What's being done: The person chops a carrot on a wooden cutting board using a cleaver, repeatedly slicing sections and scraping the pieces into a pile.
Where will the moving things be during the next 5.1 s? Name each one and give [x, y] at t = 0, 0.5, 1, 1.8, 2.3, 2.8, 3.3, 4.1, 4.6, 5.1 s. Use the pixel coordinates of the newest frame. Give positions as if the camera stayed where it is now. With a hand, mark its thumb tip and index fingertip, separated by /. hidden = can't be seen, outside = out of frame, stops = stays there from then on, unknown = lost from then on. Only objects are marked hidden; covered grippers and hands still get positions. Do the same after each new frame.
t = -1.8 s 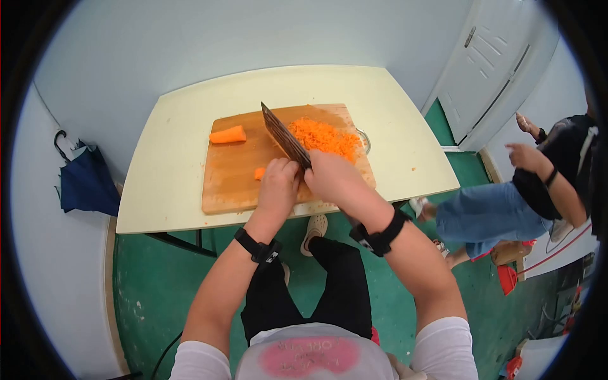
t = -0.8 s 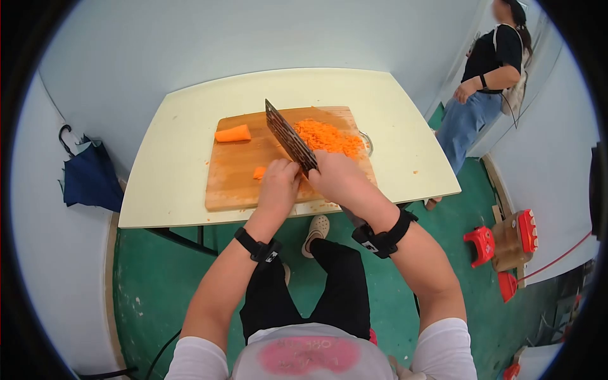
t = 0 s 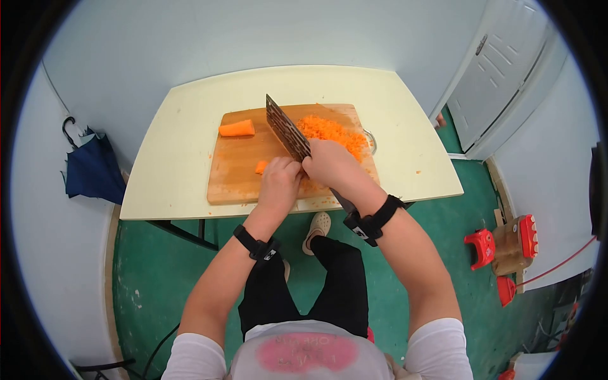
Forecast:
small stack of sliced carrot: [261, 167] [261, 167] [261, 167] [261, 167] [261, 167] [261, 167] [261, 167] [261, 167] [261, 167] [272, 175]
left hand: [300, 174]/[299, 170] [298, 175]/[297, 170] [297, 174]/[296, 170] [295, 175]/[293, 172] [293, 177]/[293, 172] [291, 174]/[291, 171] [293, 174]/[290, 170] [292, 175]/[290, 169] [290, 174]/[289, 170] [266, 170]/[265, 164]
right hand: [310, 157]/[317, 158] [311, 165]/[314, 165] [311, 166]/[313, 165] [309, 162]/[316, 162] [307, 165]/[310, 164] [307, 162]/[307, 164] [306, 165]/[308, 165] [301, 159]/[304, 159] [301, 159]/[305, 162] [299, 158]/[298, 160]

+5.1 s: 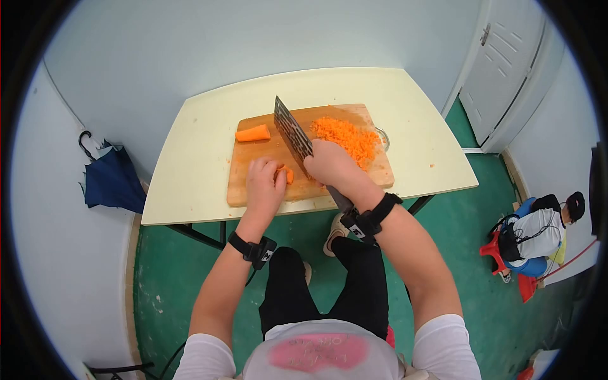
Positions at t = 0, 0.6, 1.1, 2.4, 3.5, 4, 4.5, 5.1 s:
cleaver with patterned blade: [295, 133] [309, 129] [333, 114] [365, 123] [346, 125] [322, 126] [308, 142] [310, 145]
small batch of diced carrot: hidden [314, 172] [327, 162] [327, 162] [337, 152] hidden hidden hidden
left hand: [281, 171]/[280, 166] [284, 180]/[281, 163] [283, 180]/[280, 164] [298, 167]/[296, 164] [299, 158]/[300, 155] [285, 183]/[284, 167] [279, 182]/[280, 162] [295, 177]/[294, 169]
right hand: [312, 157]/[311, 160] [328, 154]/[329, 158] [351, 140]/[349, 141] [381, 159]/[376, 161] [358, 156]/[358, 156] [344, 160]/[343, 159] [333, 173]/[333, 171] [335, 175]/[334, 170]

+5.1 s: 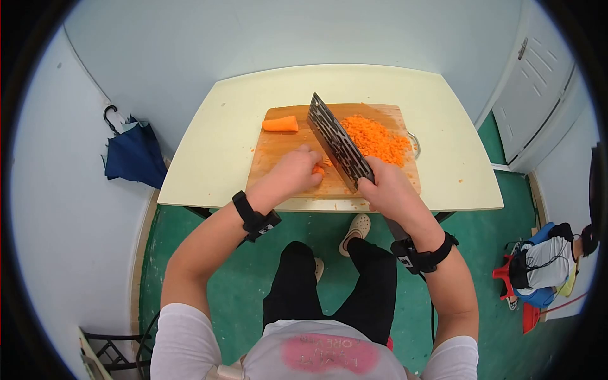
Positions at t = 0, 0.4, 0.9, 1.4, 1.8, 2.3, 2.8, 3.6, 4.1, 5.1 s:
cleaver with patterned blade: [340, 144] [348, 143] [320, 151] [309, 151] [303, 150] [301, 150] [303, 155] [293, 147] [294, 150] [296, 155]
left hand: [320, 175]/[320, 166] [305, 184]/[316, 165] [317, 183]/[319, 173] [314, 180]/[318, 171] stops
right hand: [363, 179]/[362, 174] [371, 180]/[368, 174] [351, 184]/[354, 177] [344, 185]/[344, 179] [336, 176]/[338, 174] [338, 182]/[338, 178] [340, 188]/[338, 180] [327, 175]/[329, 171] [329, 177]/[329, 170] [334, 184]/[335, 178]

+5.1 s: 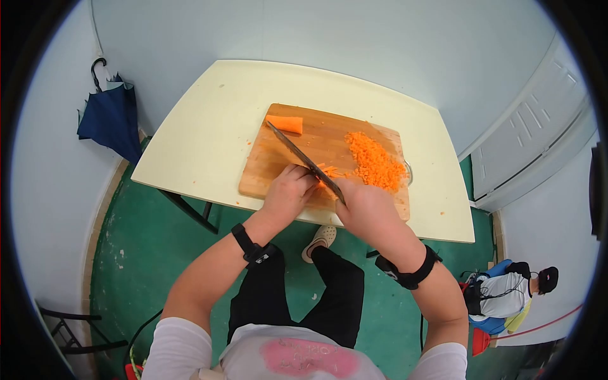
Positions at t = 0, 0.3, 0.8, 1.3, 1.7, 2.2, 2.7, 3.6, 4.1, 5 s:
cleaver with patterned blade: [308, 162] [298, 153] [304, 160] [306, 154] [296, 155] [297, 161] [307, 156] [301, 162] stops
right hand: [342, 200]/[343, 194] [329, 184]/[329, 179] [337, 198]/[338, 191] [337, 192]/[338, 184] [327, 186]/[329, 181] [333, 198]/[333, 191] [340, 191]/[339, 184] [336, 198]/[334, 190] [337, 195]/[337, 190] [331, 196]/[334, 193]

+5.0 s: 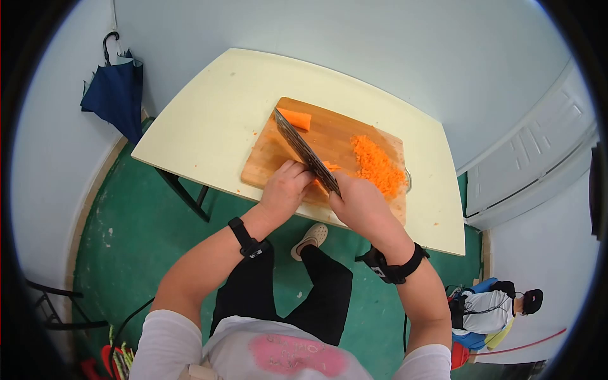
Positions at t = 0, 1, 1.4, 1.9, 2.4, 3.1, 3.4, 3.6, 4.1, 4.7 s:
cleaver with patterned blade: [308, 153] [311, 157] [300, 151] [297, 143] [306, 150] [302, 143] [302, 148] [301, 141] [305, 147] [304, 141]
small stack of sliced carrot: [322, 177] [319, 177] [317, 173] [311, 181] stops
right hand: [335, 192]/[338, 190] [339, 197]/[342, 193] [330, 188]/[333, 186] [322, 178]/[325, 177] [332, 189]/[337, 188] [326, 179]/[329, 178] [326, 187]/[330, 185] [321, 175]/[326, 177] [328, 186]/[332, 186] [325, 177]/[327, 177]

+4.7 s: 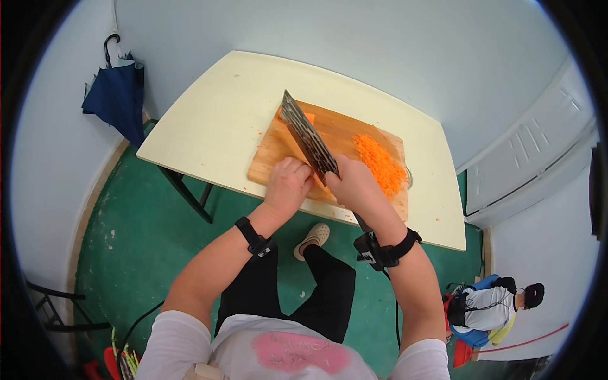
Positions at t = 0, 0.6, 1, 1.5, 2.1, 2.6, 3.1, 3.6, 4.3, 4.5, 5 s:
cleaver with patterned blade: [310, 139] [304, 132] [314, 138] [304, 134] [309, 137] [305, 136] [353, 125] [361, 129] [374, 133] [379, 133] [389, 137]
small stack of sliced carrot: [317, 180] [320, 184] [317, 182] [316, 182] [315, 181] [323, 178] [332, 174] [344, 179] [344, 179] [344, 179] [345, 173]
left hand: [309, 179]/[307, 176] [309, 179]/[310, 175] [308, 177]/[307, 174] [309, 179]/[311, 175] [309, 178]/[310, 175] [309, 178]/[309, 174] [314, 179]/[316, 175] [321, 145]/[334, 149] [329, 144]/[334, 151] [331, 140]/[334, 144] [317, 164]/[319, 160]
right hand: [330, 173]/[332, 174] [321, 164]/[322, 166] [330, 172]/[333, 173] [323, 164]/[324, 169] [327, 173]/[330, 175] [323, 171]/[326, 173] [366, 166]/[361, 168] [366, 158]/[361, 160] [373, 161]/[368, 160] [377, 166]/[372, 164] [387, 172]/[381, 171]

